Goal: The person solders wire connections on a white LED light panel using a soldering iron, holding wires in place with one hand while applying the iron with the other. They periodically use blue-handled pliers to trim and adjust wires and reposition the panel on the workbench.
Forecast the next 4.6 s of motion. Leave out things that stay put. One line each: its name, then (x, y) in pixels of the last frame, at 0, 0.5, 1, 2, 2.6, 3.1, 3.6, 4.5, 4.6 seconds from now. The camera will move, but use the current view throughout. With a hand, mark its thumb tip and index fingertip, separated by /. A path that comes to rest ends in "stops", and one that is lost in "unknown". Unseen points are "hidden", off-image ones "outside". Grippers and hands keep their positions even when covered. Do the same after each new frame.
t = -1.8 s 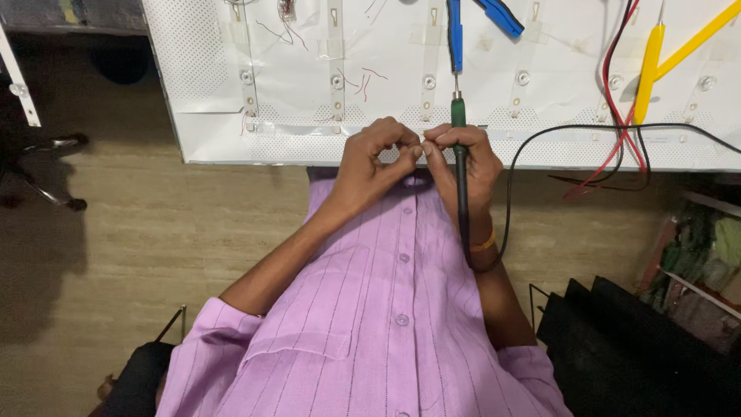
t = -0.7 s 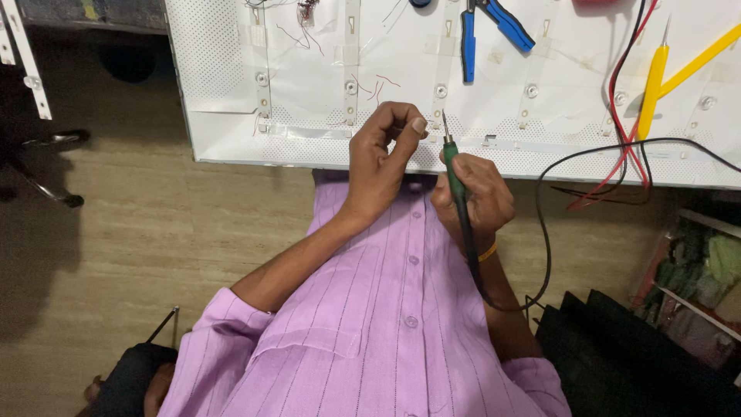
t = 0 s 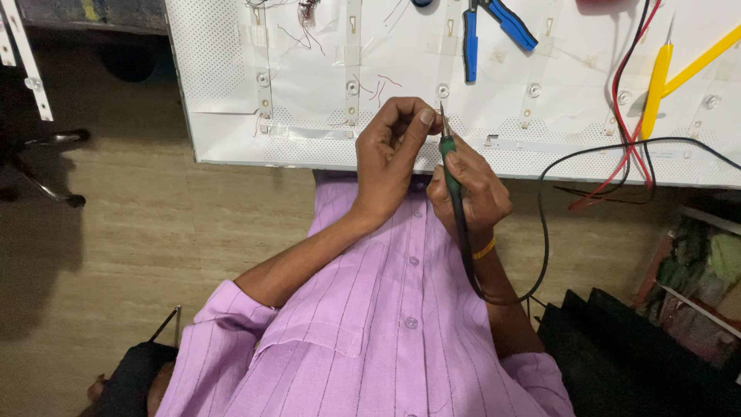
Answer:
green and black soldering iron: (453, 183) (454, 179) (454, 178) (477, 157) (437, 180) (426, 204) (424, 228) (415, 198) (415, 193)
short thin red wire: (439, 114) (439, 112) (437, 112) (441, 150) (420, 171) (401, 174) (385, 207) (398, 178) (398, 172)
left hand: (425, 117)/(431, 118) (427, 113)/(433, 114) (427, 114)/(432, 112) (432, 145)/(432, 145) (420, 172)/(407, 174) (391, 179)/(380, 179) (379, 209)/(375, 209) (405, 181)/(388, 179) (404, 180)/(387, 179)
right hand: (441, 162)/(455, 159) (440, 158)/(454, 153) (440, 157)/(456, 149) (452, 151)/(468, 146) (419, 169)/(435, 166) (419, 192)/(429, 191) (405, 217)/(420, 218) (402, 184)/(408, 179) (399, 181)/(407, 178)

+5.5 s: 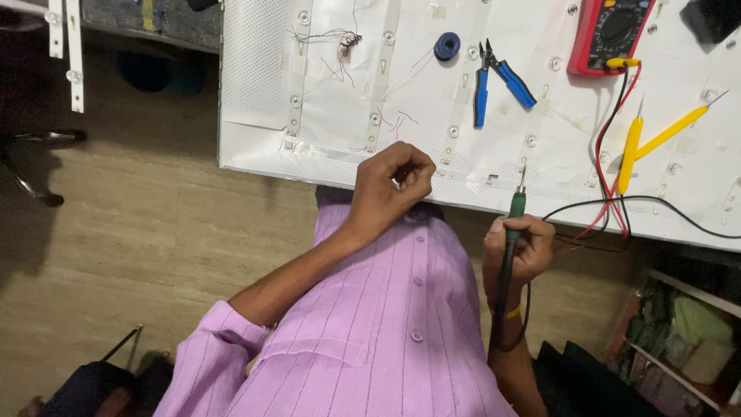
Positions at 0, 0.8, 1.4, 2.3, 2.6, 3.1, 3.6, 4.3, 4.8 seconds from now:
green and black soldering iron: (513, 232) (478, 193) (467, 121) (454, 112) (455, 111) (453, 110) (460, 110) (480, 111) (646, 363)
short thin red wire: (440, 173) (424, 107) (415, 66) (416, 62) (417, 61) (415, 61) (423, 61) (425, 58) (464, 118)
left hand: (429, 174)/(425, 173) (408, 109)/(403, 108) (413, 71)/(408, 68) (412, 66)/(406, 64) (413, 66)/(408, 63) (411, 65)/(406, 60) (421, 66)/(414, 62) (420, 62)/(414, 60) (454, 122)/(456, 112)
right hand: (499, 224)/(515, 222) (468, 181)/(487, 169) (455, 115)/(467, 106) (442, 110)/(452, 96) (443, 109)/(452, 95) (441, 107)/(451, 94) (447, 106)/(458, 93) (471, 109)/(484, 98) (674, 333)/(682, 317)

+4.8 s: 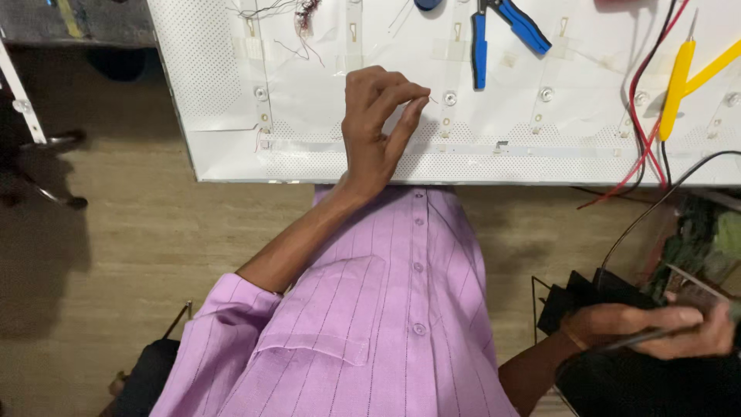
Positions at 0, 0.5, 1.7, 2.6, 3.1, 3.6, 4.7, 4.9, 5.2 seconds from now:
green and black soldering iron: (660, 332) (597, 257) (519, 216) (543, 240) (488, 214) (531, 156) (514, 137) stops
short thin red wire: (433, 98) (465, 168) hidden (442, 160) (434, 143) (441, 137) stops
left hand: (422, 103)/(422, 93) (455, 172)/(454, 167) (452, 211)/(451, 209) (431, 163)/(431, 162) (424, 145)/(423, 137) (437, 139)/(436, 133) stops
right hand: (693, 303)/(705, 281) (586, 260)/(592, 234) (496, 209)/(516, 212) (531, 238)/(530, 217) (479, 205)/(488, 190) (519, 154)/(520, 142) (502, 131)/(504, 130) (502, 125)/(504, 126) (500, 124)/(501, 128)

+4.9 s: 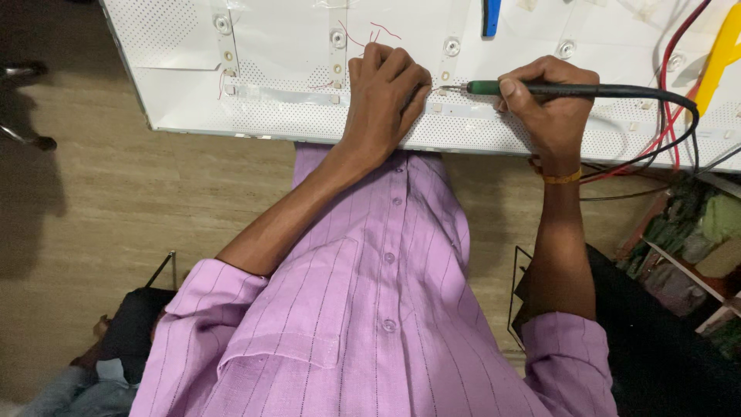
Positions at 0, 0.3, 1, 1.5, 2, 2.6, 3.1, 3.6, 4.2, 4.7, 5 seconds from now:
right hand: (505, 78)/(507, 79) (503, 77)/(504, 82) (505, 73)/(506, 80) (505, 71)/(507, 79) (505, 70)/(506, 82) (503, 71)/(504, 82) (502, 70)/(505, 82) (518, 66)/(515, 80) (505, 71)/(507, 82) (504, 72)/(505, 84) (510, 69)/(510, 82)

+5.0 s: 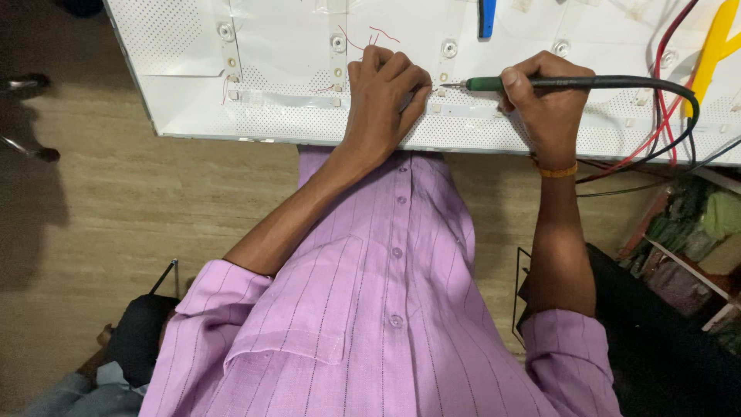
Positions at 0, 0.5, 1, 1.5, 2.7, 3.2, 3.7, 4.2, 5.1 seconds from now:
green and black soldering iron: (518, 83) (526, 86) (542, 135) (518, 136) (508, 133) (503, 147) (527, 151) (490, 161) (517, 184)
short thin red wire: (384, 34) (384, 34) (384, 34) (384, 34) (384, 34) (402, 58) (423, 88) (444, 148) (476, 109)
left hand: (428, 92)/(427, 84) (429, 92)/(428, 85) (424, 104)/(426, 86) (423, 106)/(424, 95) (376, 55)/(376, 33) (381, 44)/(378, 34) (417, 89)/(410, 68) (433, 149)/(437, 132) (462, 109)/(462, 111)
right hand: (508, 68)/(508, 81) (521, 71)/(518, 81) (540, 128)/(539, 124) (498, 125)/(505, 114) (494, 119)/(498, 108) (488, 131)/(489, 118) (495, 135)/(503, 121) (449, 151)/(478, 147) (496, 170)/(538, 145)

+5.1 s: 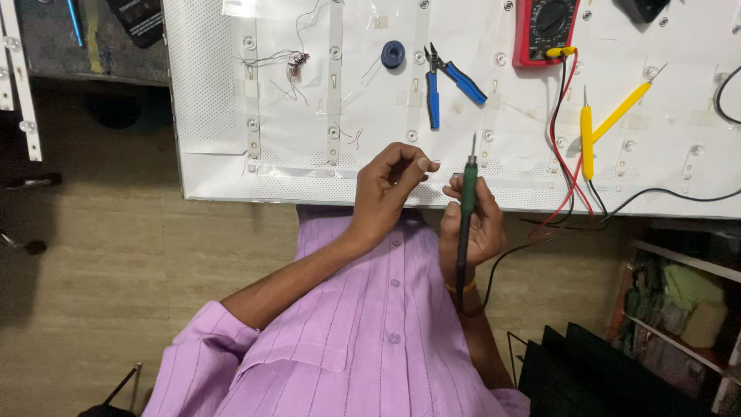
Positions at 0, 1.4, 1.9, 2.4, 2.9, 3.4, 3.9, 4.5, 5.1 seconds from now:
green and black soldering iron: (468, 204) outside outside outside outside outside outside hidden hidden
blue-handled cutting pliers: (442, 76) (442, 76) (442, 76) (441, 68) (466, 117) (442, 186) (436, 184) (429, 183) (470, 213)
short thin red wire: (435, 163) (409, 175) (415, 156) (405, 140) (403, 129) (437, 155) (431, 154) (419, 146) hidden
left hand: (425, 162)/(426, 165) (397, 161)/(400, 171) (404, 142)/(408, 152) (397, 121)/(401, 126) (385, 119)/(385, 127) (424, 156)/(429, 155) (420, 153)/(425, 152) (404, 140)/(408, 147) (378, 156)/(374, 172)
right hand: (456, 207)/(482, 185) outside outside (420, 97)/(461, 43) (482, 121)/(466, 92) (430, 181)/(441, 157) (423, 174)/(431, 156) (414, 174)/(424, 158) (455, 190)/(462, 195)

